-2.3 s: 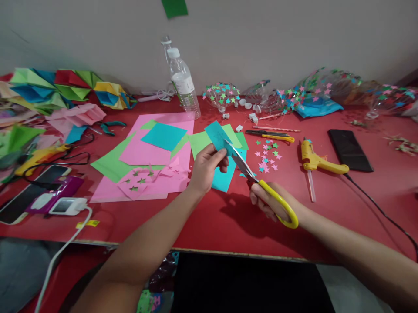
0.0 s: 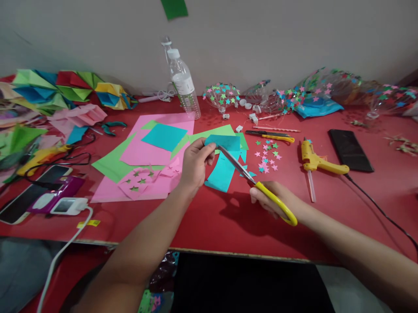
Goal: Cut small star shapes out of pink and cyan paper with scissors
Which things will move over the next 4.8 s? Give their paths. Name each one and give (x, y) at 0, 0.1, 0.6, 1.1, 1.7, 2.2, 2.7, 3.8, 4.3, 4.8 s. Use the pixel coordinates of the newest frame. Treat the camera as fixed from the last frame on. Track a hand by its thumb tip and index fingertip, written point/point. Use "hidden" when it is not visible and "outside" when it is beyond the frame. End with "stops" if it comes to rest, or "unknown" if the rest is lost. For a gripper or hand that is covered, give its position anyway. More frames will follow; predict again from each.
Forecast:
small cyan paper strip: (223, 143) (223, 144) (224, 144) (225, 144) (225, 144) (224, 144) (228, 139) (232, 139) (231, 140) (222, 145)
left hand: (215, 144)/(212, 151) (215, 144)/(212, 152) (216, 144)/(212, 152) (215, 145)/(214, 151) (215, 145)/(213, 151) (214, 145)/(213, 152) (217, 146)/(214, 154) (224, 150)/(218, 159) (223, 150)/(218, 159) (215, 142)/(213, 149)

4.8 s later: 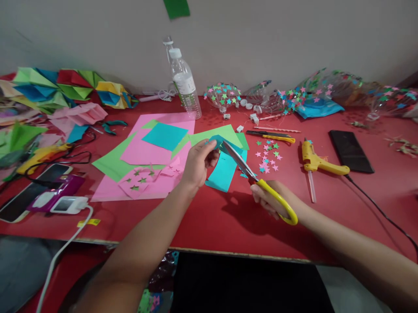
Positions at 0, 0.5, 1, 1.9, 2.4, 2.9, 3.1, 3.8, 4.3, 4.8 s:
left hand: (217, 142)/(214, 149) (217, 143)/(211, 152) (217, 144)/(211, 154) (218, 144)/(214, 154) (218, 144)/(212, 154) (220, 145)/(215, 155) (219, 145)/(215, 155) (222, 147)/(219, 155) (225, 148)/(223, 154) (226, 149)/(228, 149)

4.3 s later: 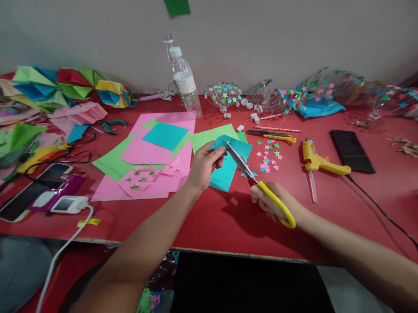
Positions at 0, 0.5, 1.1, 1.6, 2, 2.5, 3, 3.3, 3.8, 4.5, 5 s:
small cyan paper strip: (230, 148) (230, 148) (228, 147) (224, 146) (219, 143) (218, 143) (218, 143) (218, 143) (220, 144) stops
left hand: (225, 147)/(224, 154) (227, 148)/(228, 149) (224, 148)/(225, 150) (222, 144)/(222, 147) (217, 143)/(218, 146) (216, 143)/(218, 147) (216, 144)/(215, 148) (216, 144)/(215, 150) (217, 146)/(216, 151) stops

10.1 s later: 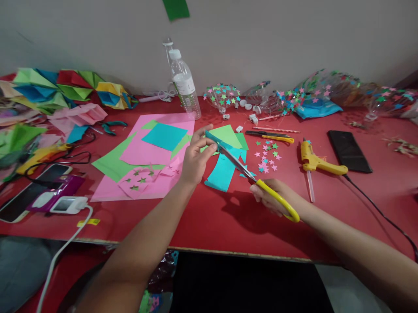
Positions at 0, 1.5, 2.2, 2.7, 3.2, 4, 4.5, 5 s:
scissors with yellow and red handles: (256, 181) (255, 183) (263, 172) (285, 151) (285, 150) (267, 157) (246, 189) (247, 188)
small cyan paper strip: (218, 143) (224, 145) (230, 178) (240, 186) (240, 186) (227, 177) (215, 176) (215, 176)
left hand: (216, 145)/(218, 151) (222, 148)/(221, 153) (222, 149)/(221, 154) (248, 166)/(245, 172) (260, 165)/(256, 168) (225, 170)/(228, 169) (208, 157)/(213, 158) (210, 156)/(215, 158)
right hand: (245, 189)/(260, 200) (244, 186)/(255, 204) (251, 175)/(258, 192) (273, 151)/(272, 165) (271, 150)/(273, 164) (260, 163)/(275, 170) (254, 194)/(253, 189) (337, 145)/(359, 145)

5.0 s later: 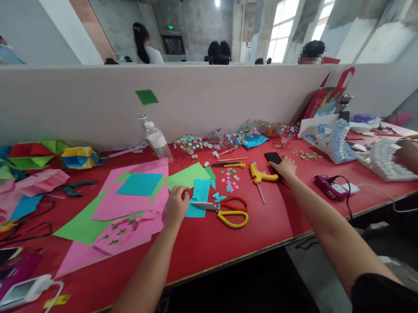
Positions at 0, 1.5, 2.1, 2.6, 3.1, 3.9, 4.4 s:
black smartphone: (275, 161) (277, 164) (277, 164) (276, 160) (279, 150) (276, 151) (280, 150)
right hand: (271, 162)/(282, 159) (275, 172)/(286, 163) (275, 171)/(286, 163) (275, 168)/(285, 156) (276, 167)/(293, 149) (273, 168)/(289, 150) (275, 166)/(291, 152)

